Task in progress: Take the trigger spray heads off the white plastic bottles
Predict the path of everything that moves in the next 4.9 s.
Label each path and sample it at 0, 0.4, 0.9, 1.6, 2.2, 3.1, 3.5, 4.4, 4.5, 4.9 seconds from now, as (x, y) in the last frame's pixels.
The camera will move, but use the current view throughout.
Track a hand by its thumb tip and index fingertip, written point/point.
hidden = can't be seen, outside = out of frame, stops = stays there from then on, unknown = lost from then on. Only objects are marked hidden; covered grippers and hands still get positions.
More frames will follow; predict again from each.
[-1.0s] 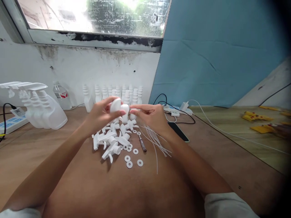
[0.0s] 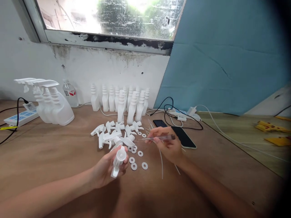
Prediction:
white trigger spray head: (119, 161) (123, 168) (126, 169) (124, 172) (123, 172) (123, 172) (124, 171) (125, 173) stops
small screwdriver: (160, 138) (155, 154) (153, 192) (156, 169) (152, 154) (144, 149) (145, 149) (149, 139) (149, 139) (145, 149)
white ring gasket: (121, 155) (126, 162) (129, 163) (127, 165) (126, 166) (127, 165) (128, 163) (135, 167) stops
left hand: (122, 146)/(127, 154) (127, 151)/(129, 158) (128, 153)/(129, 160) (130, 154)/(130, 163) (130, 154)/(130, 163) (129, 154)/(133, 165) (129, 154)/(135, 164) (130, 155)/(133, 164) stops
right hand: (155, 138)/(157, 137) (152, 155)/(153, 155) (145, 186)/(148, 193) (149, 168)/(147, 169) (150, 152)/(149, 155) (146, 143)/(147, 145) (145, 143)/(146, 145) (147, 136)/(149, 137) (146, 137)/(147, 138) (147, 149)/(142, 150)

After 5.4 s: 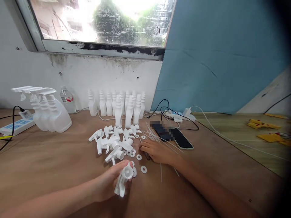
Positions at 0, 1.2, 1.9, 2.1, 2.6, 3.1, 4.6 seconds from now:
white trigger spray head: (124, 179) (117, 128) hidden hidden hidden hidden hidden
left hand: (129, 161)/(132, 169) (121, 128)/(118, 124) (85, 101)/(80, 94) (80, 103)/(76, 92) (89, 123)/(91, 120) (67, 112)/(50, 111) unknown
right hand: (148, 151)/(143, 153) (146, 150)/(142, 153) (148, 150)/(142, 152) (148, 150)/(142, 153) (148, 150)/(142, 153) (148, 150)/(142, 152) (136, 121)/(133, 109)

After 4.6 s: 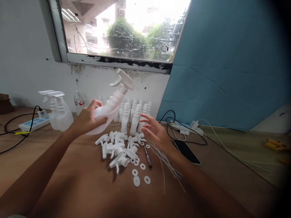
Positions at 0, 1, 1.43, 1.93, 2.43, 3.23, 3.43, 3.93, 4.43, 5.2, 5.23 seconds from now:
white plastic bottle: hidden (130, 151) (123, 148) (103, 113) (116, 117) (118, 118) stops
white trigger spray head: hidden (163, 109) (164, 110) (221, 101) (277, 92) (260, 77) (221, 82) (141, 121) (130, 118) (128, 176) (128, 177)
thin plastic dip tube: hidden hidden hidden hidden (207, 112) (203, 117) (187, 122) (164, 134) (155, 131) hidden hidden
right hand: (144, 128)/(141, 117) (164, 126)/(154, 115) (161, 123)/(162, 106) unknown

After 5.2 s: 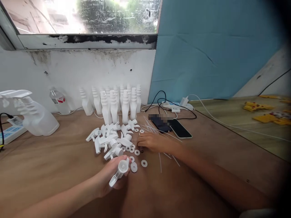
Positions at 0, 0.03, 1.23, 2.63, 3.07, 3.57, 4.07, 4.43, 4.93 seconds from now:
small screwdriver: (141, 147) (141, 147) (139, 188) (141, 176) (139, 188) (135, 191) (137, 204) (133, 189) (136, 206)
left hand: (128, 156)/(131, 163) (129, 156)/(131, 163) (126, 156)/(126, 164) (128, 157)/(130, 166) (128, 157)/(130, 166) (129, 161)/(130, 169) (128, 158)/(129, 166) (129, 159)/(130, 168) (129, 159)/(130, 169)
right hand: (145, 144)/(139, 148) (145, 144)/(140, 148) (135, 187)/(142, 189) (142, 173)/(143, 174) (143, 182)/(143, 186) (144, 185)/(143, 187) (137, 201)/(142, 197) (142, 186)/(142, 183) (146, 205)/(143, 194)

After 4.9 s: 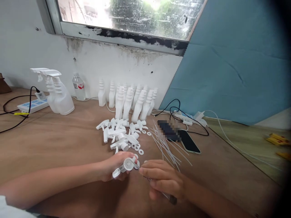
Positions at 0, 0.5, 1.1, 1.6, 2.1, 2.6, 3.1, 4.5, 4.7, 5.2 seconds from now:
small screwdriver: (159, 188) (161, 183) (162, 170) (154, 195) (160, 185) (163, 182) (152, 154) (150, 148) stops
white trigger spray head: (125, 167) (126, 170) (127, 171) (128, 166) (126, 167) (125, 168) (127, 172) (109, 121) (106, 122) (104, 123)
white ring gasket: (129, 163) (130, 167) (130, 167) (129, 162) (128, 164) (127, 165) (129, 170) (129, 155) stops
left hand: (137, 154)/(135, 163) (138, 156)/(137, 166) (138, 156)/(136, 165) (137, 153)/(135, 163) (136, 153)/(135, 162) (136, 154)/(134, 163) (139, 155)/(139, 169) (112, 113)/(111, 118) (110, 113)/(109, 118) (105, 103)/(105, 104)
right hand: (154, 196)/(152, 185) (154, 194)/(153, 185) (158, 176)/(157, 171) (145, 199)/(153, 196) (153, 189)/(151, 185) (158, 190)/(155, 186) (155, 151)/(155, 154) (152, 149)/(145, 149) stops

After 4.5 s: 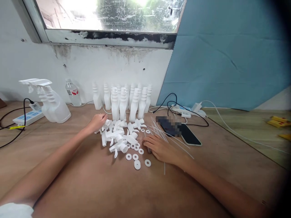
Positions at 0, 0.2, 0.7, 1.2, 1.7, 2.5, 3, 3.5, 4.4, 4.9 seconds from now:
white plastic bottle: (60, 109) (60, 109) (60, 109) (59, 106) (56, 107) (125, 110) (128, 118) (132, 120) (97, 106) (104, 105)
white trigger spray head: (43, 83) (43, 83) (43, 83) (42, 83) (43, 81) (157, 81) (161, 83) (173, 83) (258, 55) outside
left hand: (108, 115)/(107, 121) (106, 116)/(106, 121) (99, 107)/(100, 108) (64, 108)/(51, 104) (64, 112)/(50, 109) (119, 126)/(115, 111) (125, 131)/(121, 117) (127, 135)/(124, 118) (87, 99)/(96, 98) (103, 109)/(100, 105)
right hand: (152, 147)/(145, 148) (150, 148)/(144, 148) (151, 147)/(143, 147) (150, 147)/(142, 147) (153, 145)/(143, 143) (144, 101)/(148, 92) (157, 94)/(145, 93) (163, 92)/(150, 88) unknown

